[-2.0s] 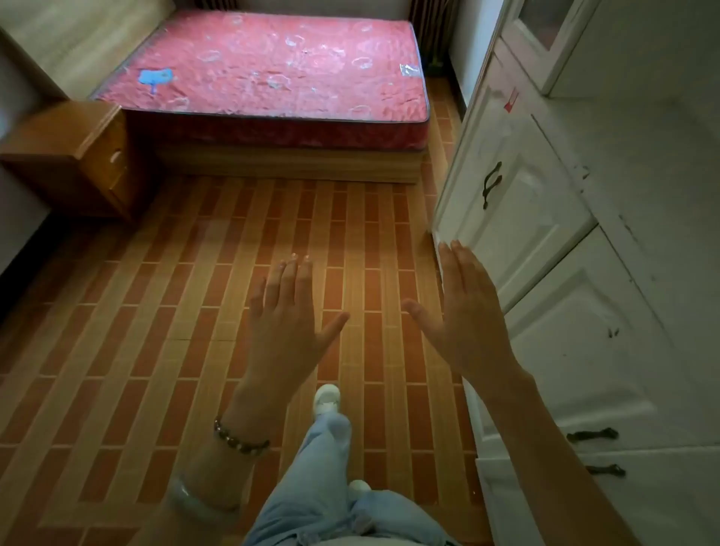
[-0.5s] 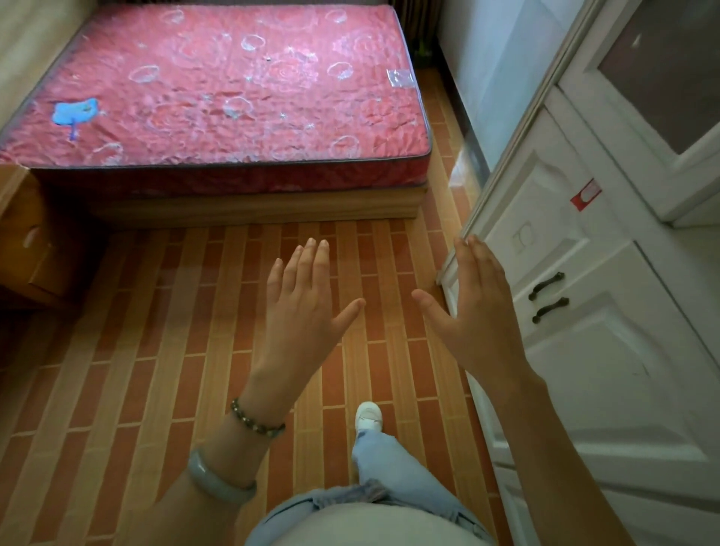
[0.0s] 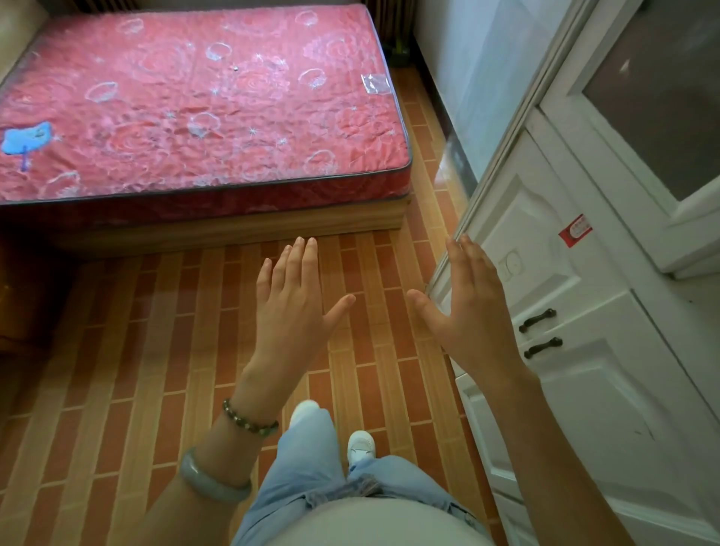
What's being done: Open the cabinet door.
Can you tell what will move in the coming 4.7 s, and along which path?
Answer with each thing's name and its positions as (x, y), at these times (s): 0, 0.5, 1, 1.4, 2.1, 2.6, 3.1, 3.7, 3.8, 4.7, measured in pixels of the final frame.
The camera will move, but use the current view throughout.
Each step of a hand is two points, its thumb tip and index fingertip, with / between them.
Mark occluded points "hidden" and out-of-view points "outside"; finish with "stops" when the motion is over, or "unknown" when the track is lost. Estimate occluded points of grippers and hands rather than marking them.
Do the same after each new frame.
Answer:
left hand: (351, 295)/(309, 241) (384, 209)/(362, 160) (412, 178)/(419, 134) (453, 208)/(469, 168) (643, 129)/(693, 39) unknown
right hand: (408, 289)/(450, 232) (422, 218)/(471, 181) (434, 189)/(494, 179) (458, 234)/(530, 242) (684, 158)/outside unknown

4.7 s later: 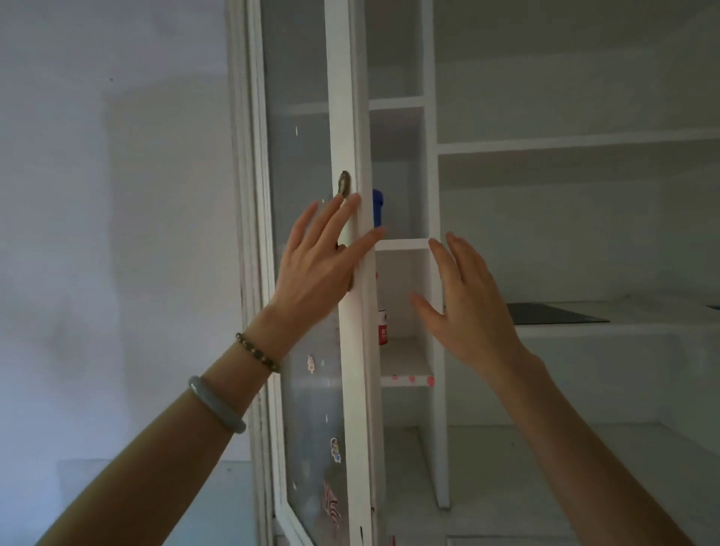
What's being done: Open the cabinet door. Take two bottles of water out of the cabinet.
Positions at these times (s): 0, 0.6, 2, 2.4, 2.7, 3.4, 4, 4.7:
white glass-panel cabinet door: (309, 242) (243, 237) (167, 282) stops
red-capped water bottle: (382, 321) (382, 321) (382, 321) (382, 321) (382, 321) (346, 311) (344, 310) (366, 350)
red-capped water bottle: (372, 306) (372, 306) (372, 306) (372, 306) (372, 306) (374, 313) (375, 309) (387, 343)
left hand: (353, 255)/(374, 222) (206, 272)/(203, 216) (350, 330)/(322, 299) (356, 317)/(333, 293) (361, 311)/(334, 294) (360, 320)/(340, 310) (354, 319)/(332, 307) (362, 358)/(323, 338)
right hand: (409, 293)/(432, 238) (268, 316)/(296, 247) (371, 337)/(384, 296) (368, 323)/(381, 289) (366, 318)/(380, 291) (362, 327)/(377, 314) (363, 327)/(375, 309) (375, 372)/(385, 342)

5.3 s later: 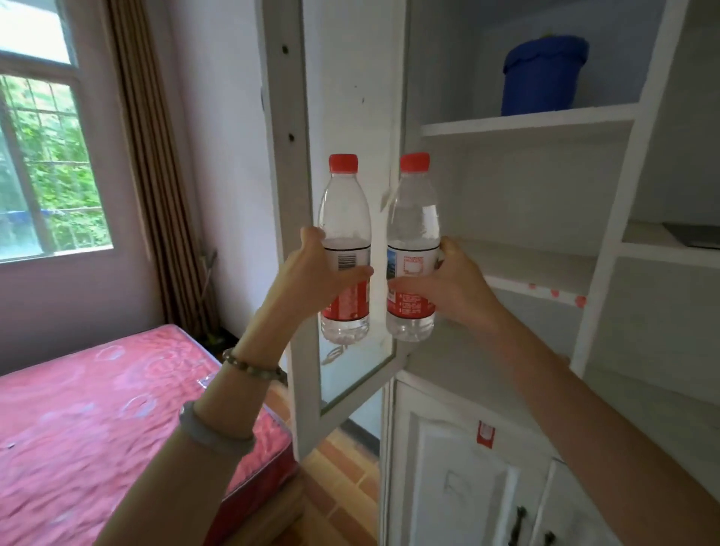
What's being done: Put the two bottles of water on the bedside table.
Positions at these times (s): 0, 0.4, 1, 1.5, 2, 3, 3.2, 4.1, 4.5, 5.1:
red-capped water bottle: (344, 250) (139, 314) hidden hidden hidden hidden hidden hidden hidden hidden
red-capped water bottle: (413, 249) (258, 298) outside hidden hidden hidden hidden hidden hidden hidden
left hand: (371, 267)/(327, 238) (181, 335)/(108, 301) unknown
right hand: (388, 283)/(412, 246) (222, 349)/(265, 293) outside unknown

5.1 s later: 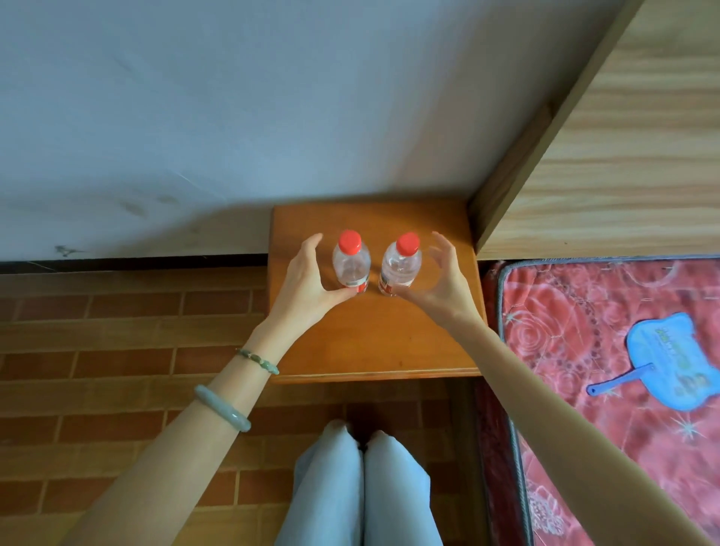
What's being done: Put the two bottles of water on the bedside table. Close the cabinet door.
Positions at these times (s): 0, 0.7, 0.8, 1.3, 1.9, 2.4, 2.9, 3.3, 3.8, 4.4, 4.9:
left hand: (360, 288)/(325, 232) (186, 203)/outside unknown

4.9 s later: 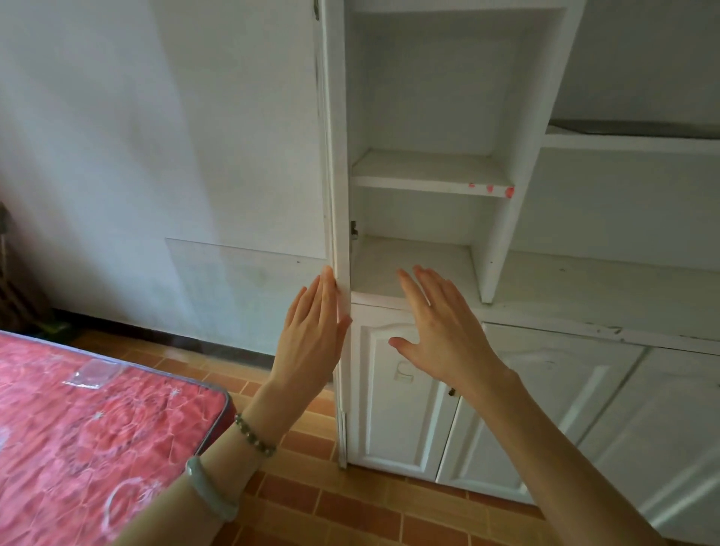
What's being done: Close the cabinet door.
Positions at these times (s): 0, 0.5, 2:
white glass-panel cabinet door: (335, 146) (415, 148) (435, 141)
left hand: (346, 322)/(329, 275) (459, 304)/(445, 259) (508, 243)/(503, 206)
right hand: (387, 337)/(399, 267) (501, 336)/(520, 269) (522, 263)/(538, 222)

